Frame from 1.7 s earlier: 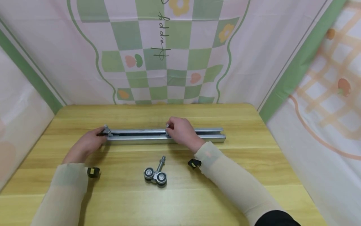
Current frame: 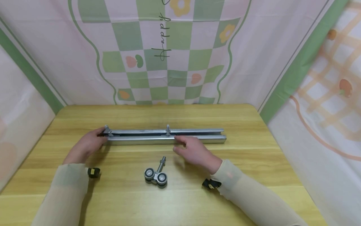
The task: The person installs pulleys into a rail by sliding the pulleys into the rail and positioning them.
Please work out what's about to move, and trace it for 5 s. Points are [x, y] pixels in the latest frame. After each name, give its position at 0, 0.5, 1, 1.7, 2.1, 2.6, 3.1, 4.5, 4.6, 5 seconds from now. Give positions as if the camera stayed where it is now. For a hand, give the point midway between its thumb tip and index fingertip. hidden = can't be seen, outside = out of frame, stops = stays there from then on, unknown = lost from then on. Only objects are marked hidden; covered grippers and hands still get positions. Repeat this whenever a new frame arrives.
right hand: [181, 142] [180, 148] [178, 151] [174, 154] [173, 153] [173, 152] [170, 156] [164, 161] stops

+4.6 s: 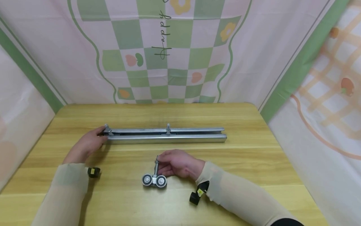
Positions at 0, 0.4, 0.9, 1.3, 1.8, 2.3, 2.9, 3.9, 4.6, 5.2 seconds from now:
metal four-wheel pulley with bolt: [155, 176] [155, 178] [160, 173] [165, 170] [170, 166] [172, 164] [172, 166] [191, 160] [211, 153] [224, 147]
right hand: [164, 160] [164, 160] [168, 156] [173, 152] [178, 150] [179, 155] [178, 161] [199, 150] [221, 142] [236, 135]

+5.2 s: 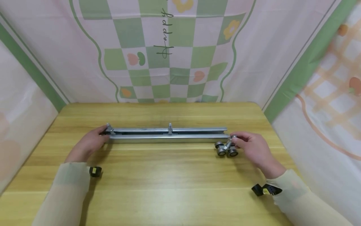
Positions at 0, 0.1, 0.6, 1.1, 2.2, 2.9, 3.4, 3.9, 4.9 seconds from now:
metal four-wheel pulley with bolt: [227, 148] [228, 147] [237, 143] [244, 139] [249, 136] [241, 135] [235, 134] [233, 134] [226, 133]
right hand: [239, 136] [241, 135] [250, 131] [257, 127] [261, 126] [253, 125] [247, 125] [244, 125] [237, 124]

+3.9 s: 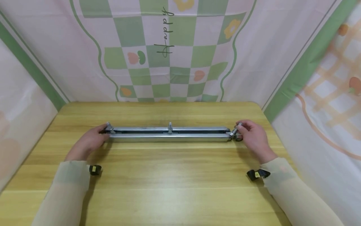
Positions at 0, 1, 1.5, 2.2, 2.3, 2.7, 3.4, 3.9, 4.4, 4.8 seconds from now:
metal four-wheel pulley with bolt: [233, 133] [225, 132] [223, 132] [220, 131] stops
right hand: [244, 125] [237, 123] [234, 123] [231, 123] stops

